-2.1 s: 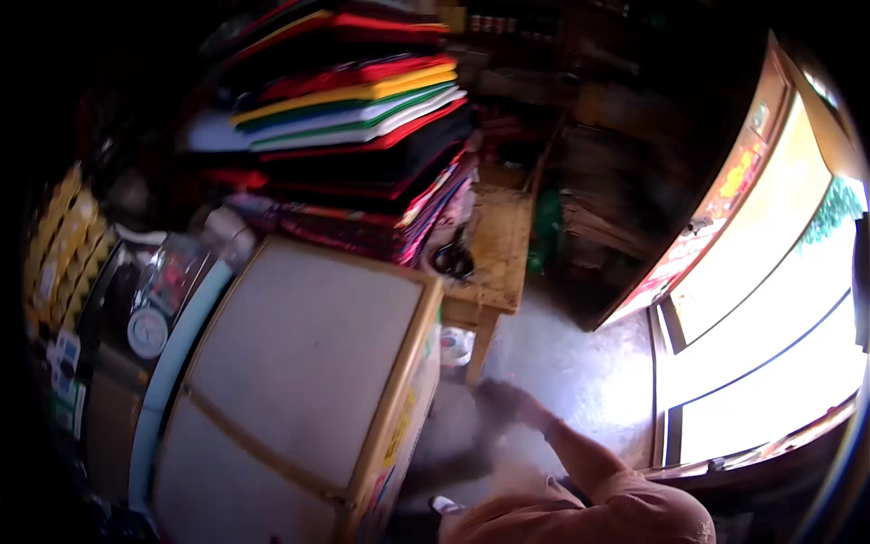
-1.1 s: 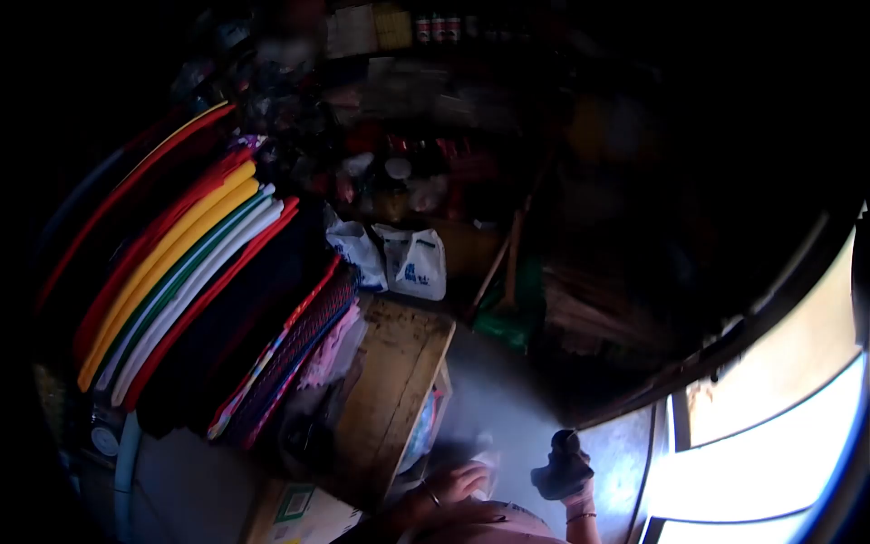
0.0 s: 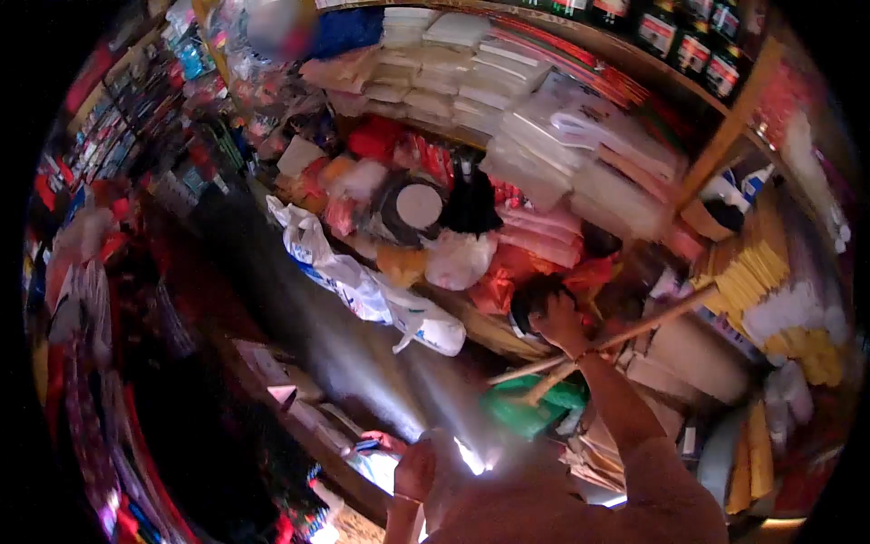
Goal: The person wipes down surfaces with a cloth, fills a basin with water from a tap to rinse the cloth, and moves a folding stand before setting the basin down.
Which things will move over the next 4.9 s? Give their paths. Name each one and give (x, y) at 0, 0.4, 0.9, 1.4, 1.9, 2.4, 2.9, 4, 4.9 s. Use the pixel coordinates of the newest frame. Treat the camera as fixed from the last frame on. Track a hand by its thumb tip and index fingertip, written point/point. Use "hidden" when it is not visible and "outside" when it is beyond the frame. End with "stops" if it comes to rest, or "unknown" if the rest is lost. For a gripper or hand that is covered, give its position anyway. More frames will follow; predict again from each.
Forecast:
folded black fabric: (470, 201) (470, 201) (474, 193) (369, 221) (299, 277) (293, 269) (211, 256) (192, 180) (142, 171)
left hand: (432, 457)/(433, 446) (365, 344)/(367, 338) (330, 290)/(334, 288) (369, 228)/(351, 223) (283, 286)/(301, 277) (286, 256)/(277, 267) (199, 250)/(204, 259) (186, 177)/(186, 188) (140, 171)/(137, 177)
right hand: (535, 320)/(548, 297) (465, 207)/(497, 210) (459, 199)/(476, 194) (368, 218)/(371, 216) (298, 228)/(290, 243) (291, 258)/(293, 250) (207, 263)/(208, 242) (187, 174)/(191, 178) (145, 166)/(144, 169)

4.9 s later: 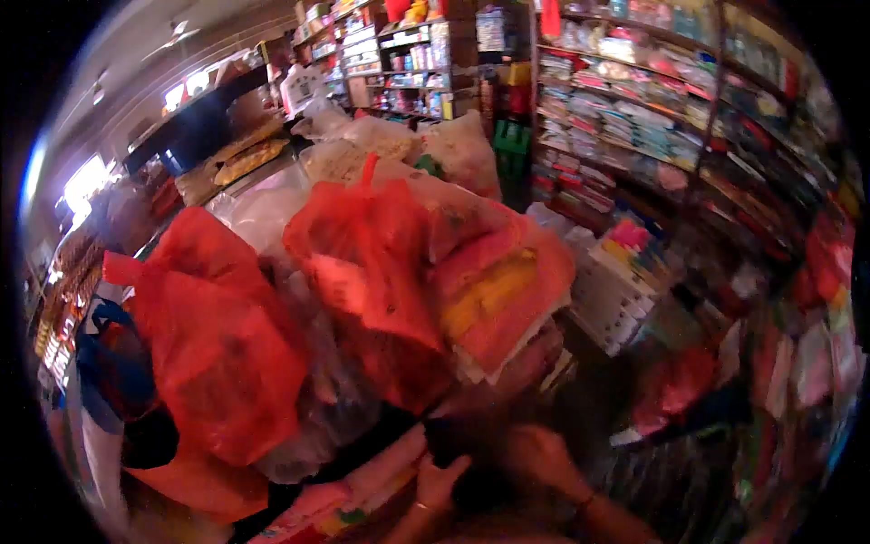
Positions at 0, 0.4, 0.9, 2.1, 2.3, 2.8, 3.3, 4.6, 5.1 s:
folded black fabric: (473, 460) (509, 263) (405, 199) (427, 233) (459, 230) (347, 201) (395, 410) (490, 413) (444, 406)
pale pink plastic package: (459, 215) (459, 215) (439, 159) (432, 178) (438, 174) (429, 195) (435, 235) hidden hidden
left hand: (469, 457)/(452, 438) (509, 260)/(489, 251) (398, 182)/(389, 186) (454, 264)/(442, 240) (482, 275)/(456, 236) (377, 259)/(341, 200) (435, 460)/(403, 452) (527, 445)/(492, 436) (434, 435)/(422, 411)
right hand: (512, 449)/(513, 432) (495, 225)/(485, 185) (475, 189)/(462, 154) (474, 205)/(452, 169) (477, 214)/(455, 181) (474, 238)/(448, 203) (455, 369)/(433, 368) (494, 371)/(480, 378) (472, 381)/(456, 400)

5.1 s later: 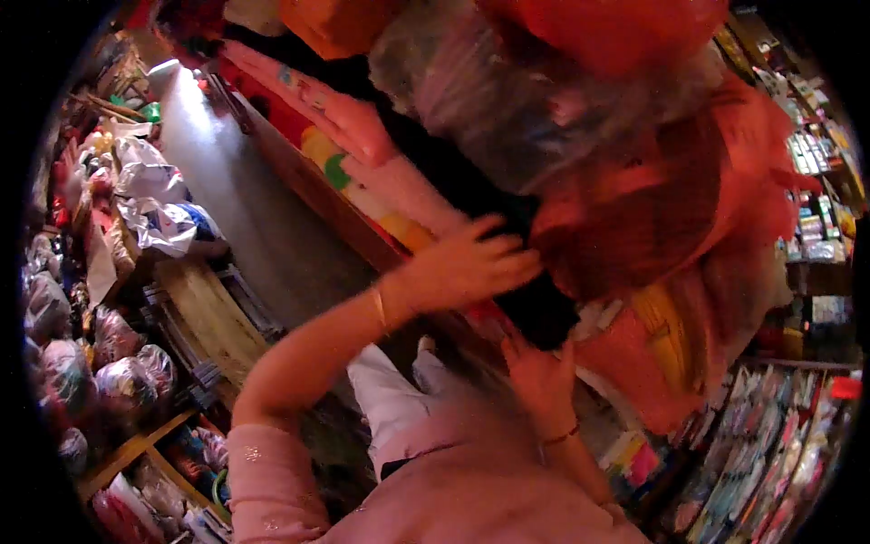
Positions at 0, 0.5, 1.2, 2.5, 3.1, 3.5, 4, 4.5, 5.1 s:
folded black fabric: (537, 299) (539, 294) (535, 279) (481, 361) (576, 288) (552, 313) hidden hidden hidden
red printed plastic bag: (659, 197) (659, 197) (659, 197) (685, 190) (682, 198) (683, 198) (696, 175) (696, 175) hidden
left hand: (497, 290)/(536, 271) (515, 288)/(547, 268) (517, 283)/(546, 270) (472, 379)/(464, 345) (555, 287)/(557, 251) (585, 271)/(600, 224) (601, 244)/(609, 213) (384, 316)/(403, 288) (190, 296)/(189, 283)
right hand: (569, 334)/(537, 311) (559, 343)/(535, 326) (560, 352)/(534, 341) (635, 288)/(627, 244) (652, 278)/(627, 242) (635, 273)/(595, 251) (638, 287)/(589, 276) (515, 317)/(522, 299) (199, 274)/(204, 261)

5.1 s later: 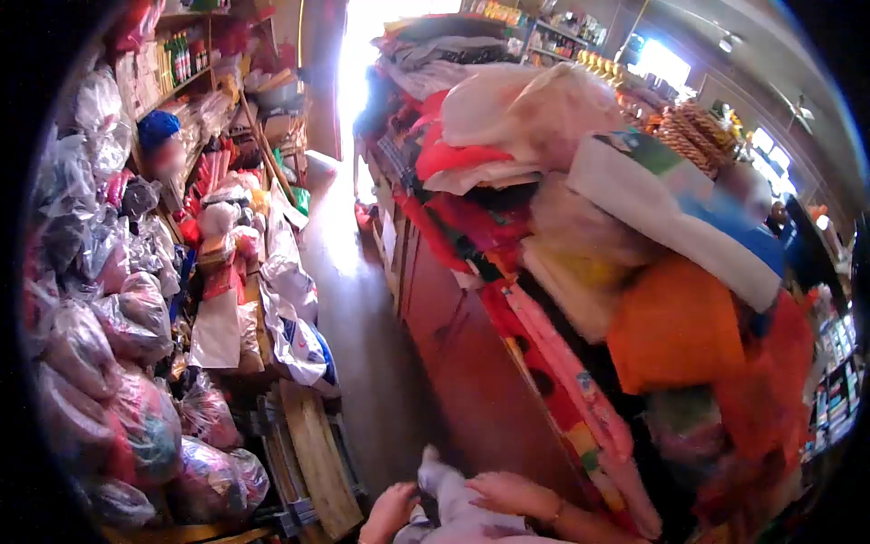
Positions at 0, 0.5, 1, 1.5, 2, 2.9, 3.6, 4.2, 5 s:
plastic-wrapped black roll with white center: hidden (226, 200) (226, 200) (226, 200) (226, 200) (226, 200) (224, 204) (226, 178) (231, 193)
left hand: (416, 496)/(413, 483) (484, 188)/(473, 145) (442, 181)/(459, 165) (345, 144)/(349, 139) (302, 181)/(302, 183) (243, 205)/(242, 207) (235, 199)/(237, 209) (244, 176)/(240, 179) (245, 198)/(242, 205)
right hand: (474, 501)/(470, 487) (449, 285)/(449, 282) (389, 217)/(386, 217) (337, 165)/(334, 169) (326, 147)/(326, 148) (320, 141)/(320, 143) (308, 139)/(308, 142) (270, 169)/(267, 175) (249, 188)/(247, 193)

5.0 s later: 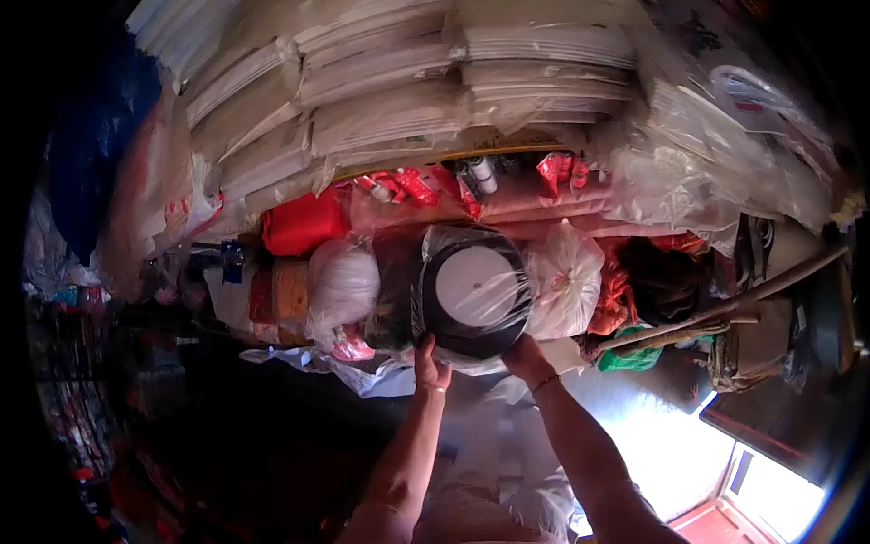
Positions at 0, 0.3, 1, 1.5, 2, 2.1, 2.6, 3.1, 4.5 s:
brown wiping cloth: (662, 276) (662, 276) (662, 276) (713, 456) outside outside outside outside outside
left hand: (429, 341)/(431, 326) (422, 341)/(432, 329) (681, 319)/(683, 285) (743, 463)/(743, 450) (747, 535)/(740, 537) (747, 534)/(741, 534) outside outside outside
right hand: (504, 334)/(493, 328) (522, 362)/(513, 352) (643, 513)/(638, 507) (712, 504)/(710, 493) outside outside outside outside outside

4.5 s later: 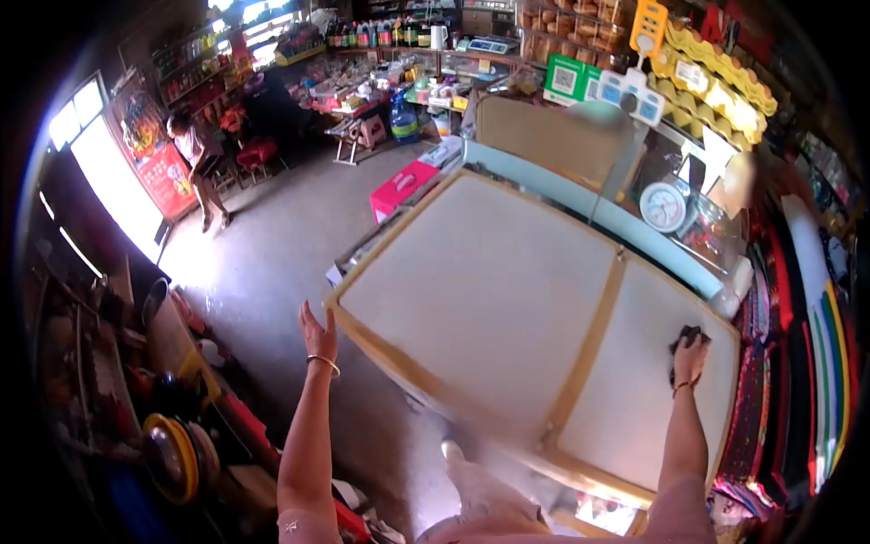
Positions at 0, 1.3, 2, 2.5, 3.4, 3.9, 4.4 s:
brown wiping cloth: (687, 341) (366, 213) (254, 149) (284, 123) (304, 110) (319, 105) (332, 101)
left hand: (327, 310)/(306, 300) (236, 342)/(239, 348) (234, 244)/(235, 246) (248, 199)/(248, 200) (300, 109)/(303, 110) unknown
right hand: (679, 336)/(692, 329) (370, 227)/(378, 212) (267, 139)/(264, 146) (291, 119)/(290, 122) (348, 93)/(348, 97) unknown

